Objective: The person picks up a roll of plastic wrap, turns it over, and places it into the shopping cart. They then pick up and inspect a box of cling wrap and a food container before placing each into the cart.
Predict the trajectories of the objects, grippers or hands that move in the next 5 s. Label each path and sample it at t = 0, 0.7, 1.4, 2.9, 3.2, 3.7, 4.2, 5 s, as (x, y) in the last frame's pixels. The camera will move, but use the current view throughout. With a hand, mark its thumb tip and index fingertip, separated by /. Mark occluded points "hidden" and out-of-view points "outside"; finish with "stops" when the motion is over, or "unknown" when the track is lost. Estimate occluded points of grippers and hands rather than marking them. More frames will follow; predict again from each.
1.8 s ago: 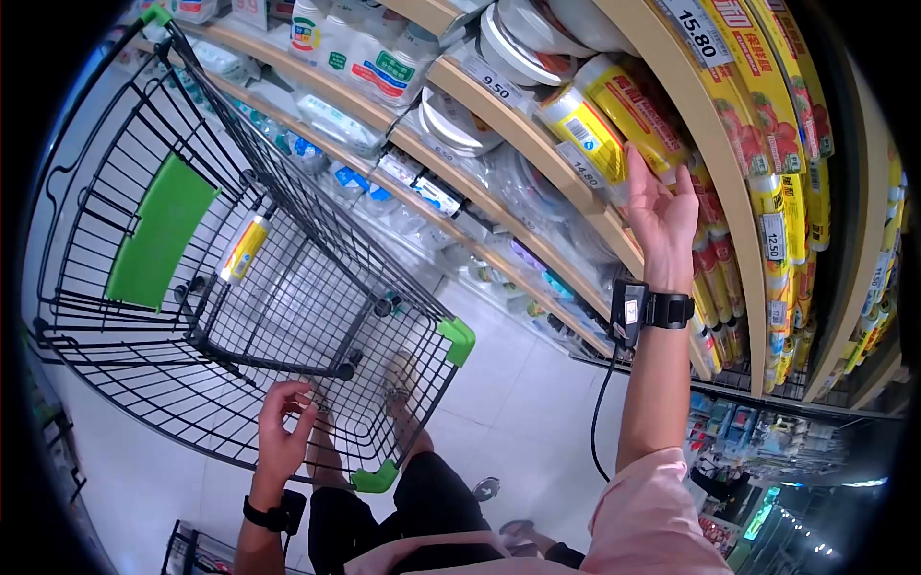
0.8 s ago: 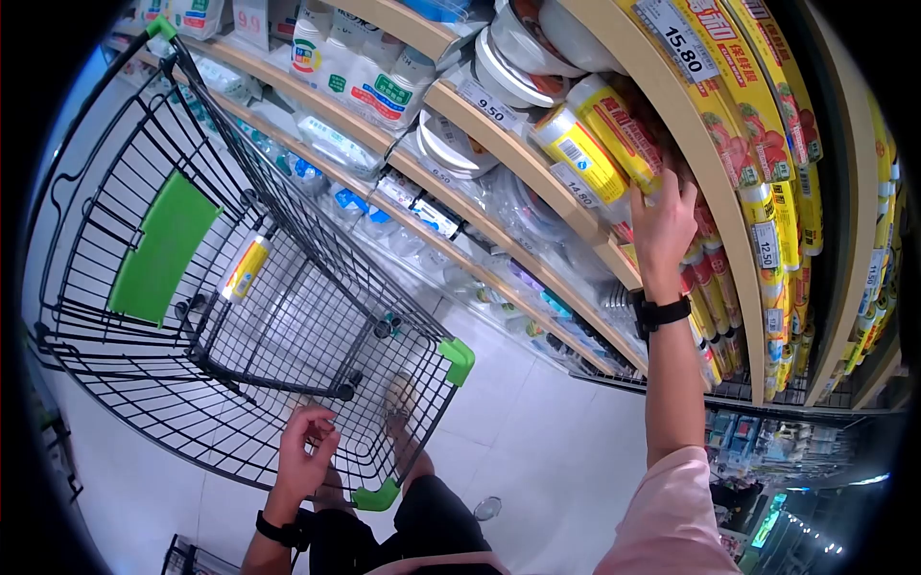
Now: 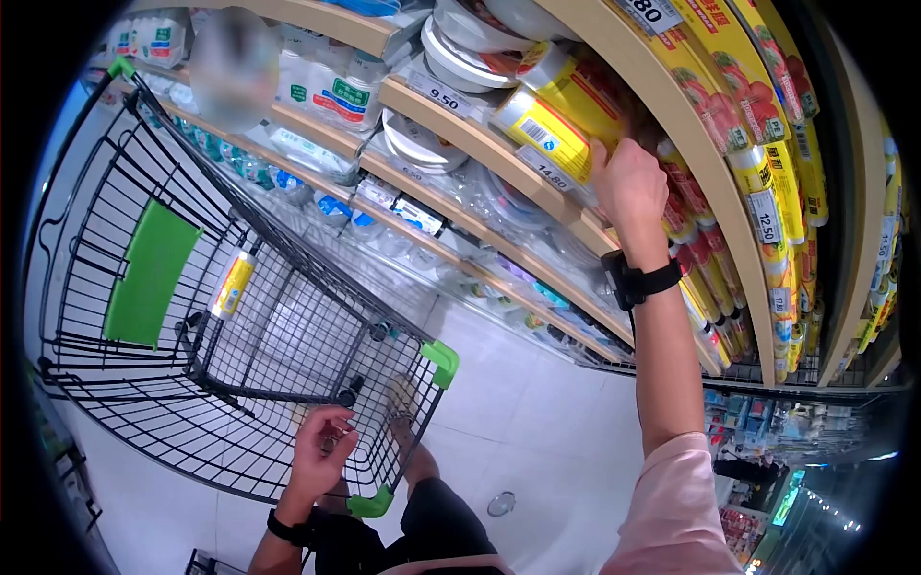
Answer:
white plastic wrap roll with yellow and red label: (233, 285) (233, 285) (233, 285) (276, 347) (354, 339) (485, 315) (543, 309) (534, 303)
left hand: (353, 437)/(349, 419) (350, 434)/(345, 414) (231, 427)/(224, 414) (222, 428)/(216, 419) (276, 366)/(274, 351) (445, 344)/(425, 294) (484, 333)/(467, 286) (477, 324)/(466, 270)
right hand: (601, 139)/(616, 158) (576, 125)/(589, 100) (314, 358)/(310, 347) (268, 363)/(280, 326) (374, 340)/(377, 325) (546, 325)/(517, 296) (588, 323)/(565, 287) (593, 328)/(575, 282)

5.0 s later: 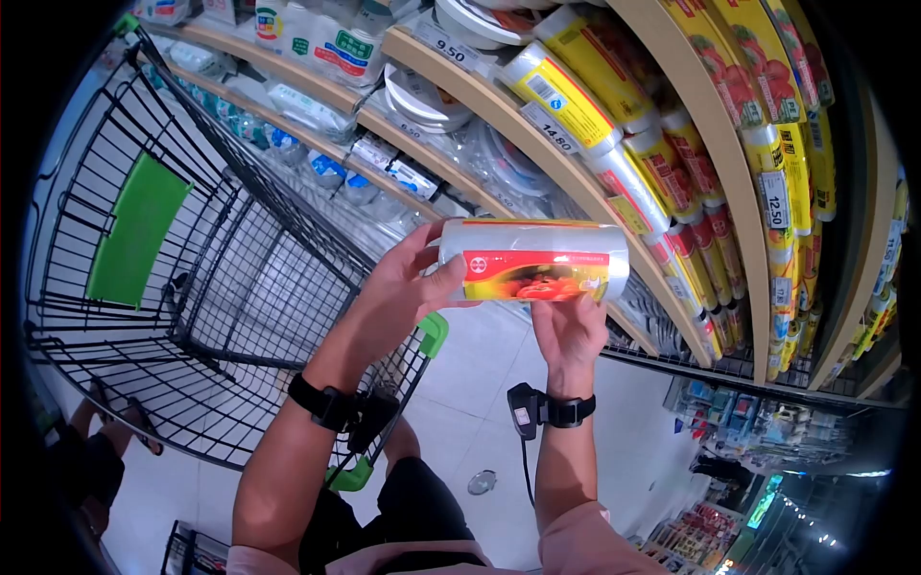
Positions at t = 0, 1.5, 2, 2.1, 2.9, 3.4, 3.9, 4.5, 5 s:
white plastic wrap roll with yellow and red label: (534, 262) (624, 88) (626, 53) (629, 57) (649, 75) (643, 71) (634, 59) stops
left hand: (471, 278)/(462, 223) (375, 340)/(353, 288) (322, 367)/(303, 330) (321, 366)/(301, 331) (352, 362)/(340, 332) (349, 363)/(336, 332) (327, 367)/(316, 337) (366, 361)/(357, 330) (472, 193)/(463, 132)
right hand: (595, 293)/(577, 245) (666, 103)/(624, 91) (660, 82)/(647, 65) (654, 79)/(642, 66) (678, 105)/(667, 83) (676, 119)/(660, 101) (647, 104)/(644, 101) (668, 113)/(679, 109) (674, 113)/(681, 108)

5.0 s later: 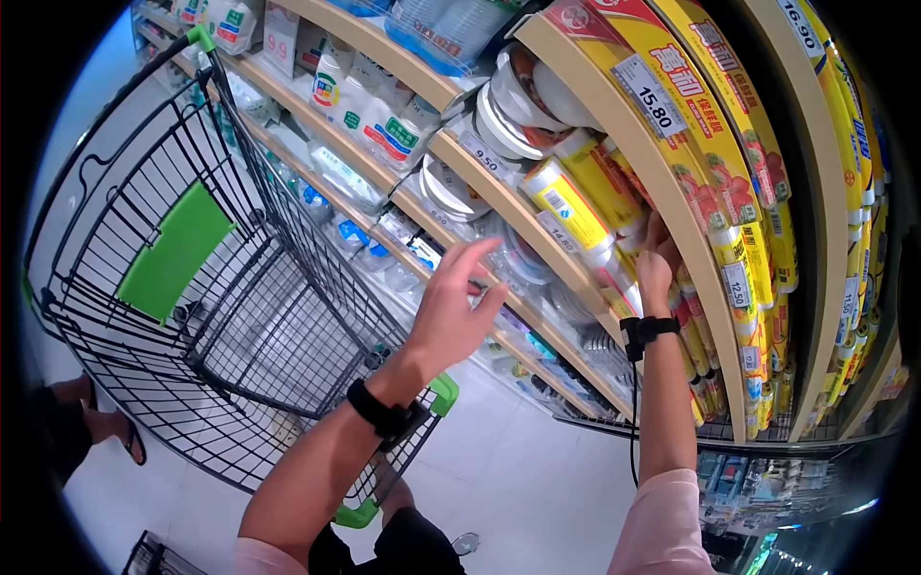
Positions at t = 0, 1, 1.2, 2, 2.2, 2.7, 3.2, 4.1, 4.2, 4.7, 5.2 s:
left hand: (503, 289)/(500, 243) (578, 159)/(555, 104) (613, 238)/(648, 223) (631, 250)/(635, 235) (625, 253)/(624, 236) (618, 244)/(622, 221) (606, 252)/(619, 213) (449, 378)/(440, 373) (412, 412)/(405, 404) (270, 480)/(271, 467) outside/(369, 565)
right hand: (658, 217)/(665, 212) (661, 220)/(671, 215) (656, 227)/(664, 220) (668, 257)/(673, 246) (672, 274)/(685, 263) (664, 289)/(672, 287) (680, 322)/(705, 314) (554, 409)/(557, 400) (509, 423)/(512, 412) (434, 527)/(431, 519) outside/(497, 574)

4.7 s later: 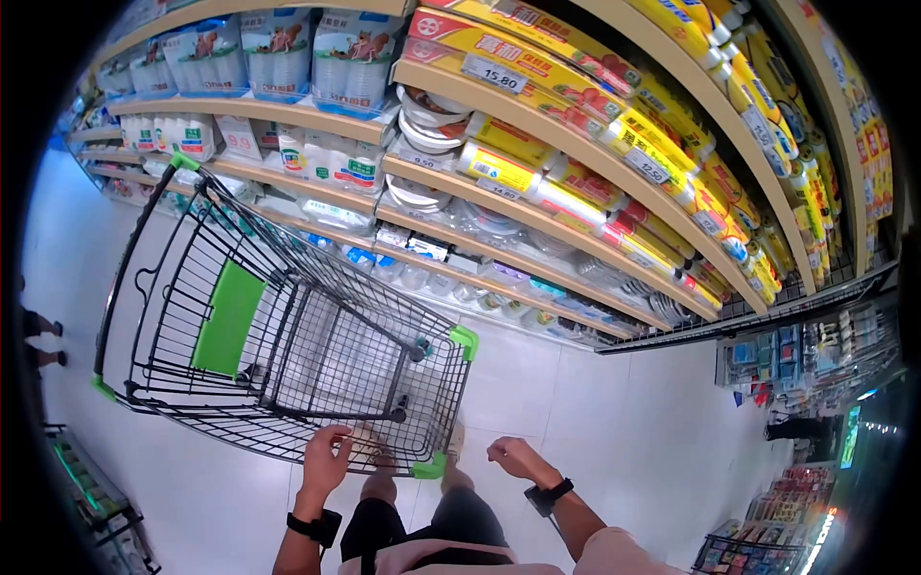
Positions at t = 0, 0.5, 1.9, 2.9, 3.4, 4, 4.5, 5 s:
black wire shopping cart with green trim: (305, 345) (305, 345) (305, 345) (323, 351) (372, 371) (445, 381) (464, 379) (481, 382)
left hand: (349, 442)/(347, 432) (435, 490)/(433, 478) (157, 393)/(151, 377) (114, 378)/(110, 363) (159, 415)/(156, 410) (266, 457)/(254, 452) (298, 475)/(274, 446) (468, 533)/(472, 523)
right hand: (491, 454)/(489, 449) (562, 492)/(560, 485) (457, 500)/(460, 487) (430, 493)/(441, 467) (486, 503)/(506, 479) (564, 495)/(579, 468) (569, 500)/(583, 480) (596, 550)/(585, 555)

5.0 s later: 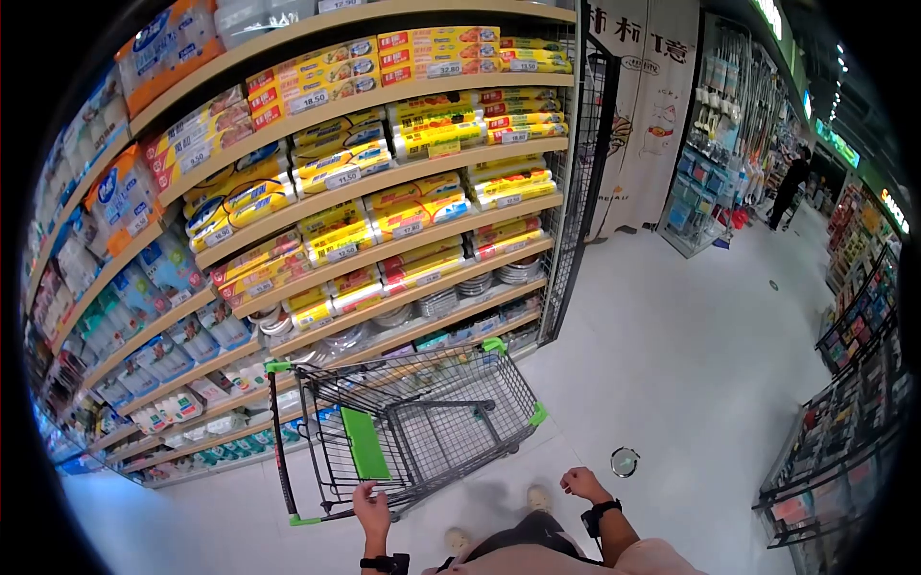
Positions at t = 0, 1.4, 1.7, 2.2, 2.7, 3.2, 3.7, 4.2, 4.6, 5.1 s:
black wire shopping cart with green trim: (414, 428) (414, 428) (414, 428) (414, 428) (414, 428) (414, 428) (414, 428) (411, 425) (421, 433) (451, 442)
left hand: (382, 494)/(374, 484) (459, 359)/(453, 358) (461, 342)/(457, 343) (502, 294)/(513, 299) (503, 299)/(503, 302) (494, 325)/(488, 324) (516, 381)/(512, 382) (510, 439)/(501, 443) (533, 428)/(532, 434) (405, 492)/(391, 489)
right hand: (565, 475)/(562, 485) (601, 338)/(599, 330) (589, 303)/(589, 307) (580, 245)/(579, 246) (584, 252)/(584, 259) (580, 252)/(575, 256) (569, 264)/(565, 269) (597, 288)/(592, 294) (620, 318)/(611, 325) (604, 383)/(595, 383)

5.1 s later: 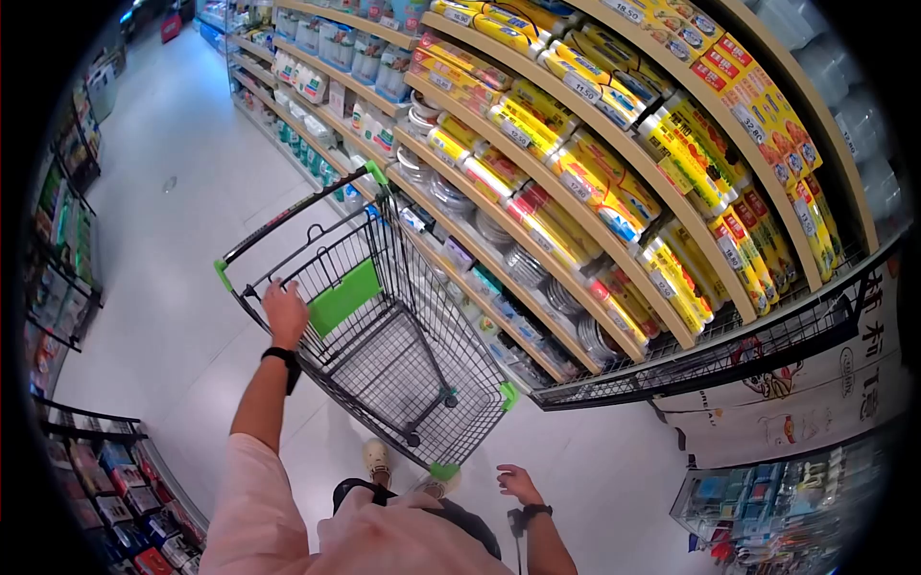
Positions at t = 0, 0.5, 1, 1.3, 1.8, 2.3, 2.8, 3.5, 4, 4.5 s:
black wire shopping cart with green trim: (381, 338) (378, 361) (369, 372) (357, 381) (358, 417) (375, 430) (375, 410) (342, 337) (376, 336) (437, 370)
left hand: (295, 299)/(294, 285) (220, 292)/(222, 286) (187, 383)/(187, 381) (212, 477)/(214, 472) (321, 563)/(307, 556) (446, 554)/(440, 539) (415, 543)/(387, 542) (377, 477)/(365, 480) (419, 469)/(409, 472) (491, 493)/(480, 497)
right hand: (498, 478)/(497, 468) (460, 490)/(461, 489) (481, 449)/(487, 439) (498, 468)/(490, 458) (482, 494)/(471, 484) (478, 547)/(461, 532) (505, 470)/(505, 456) (476, 385)/(475, 380) (511, 375)/(509, 372) (565, 395)/(562, 393)

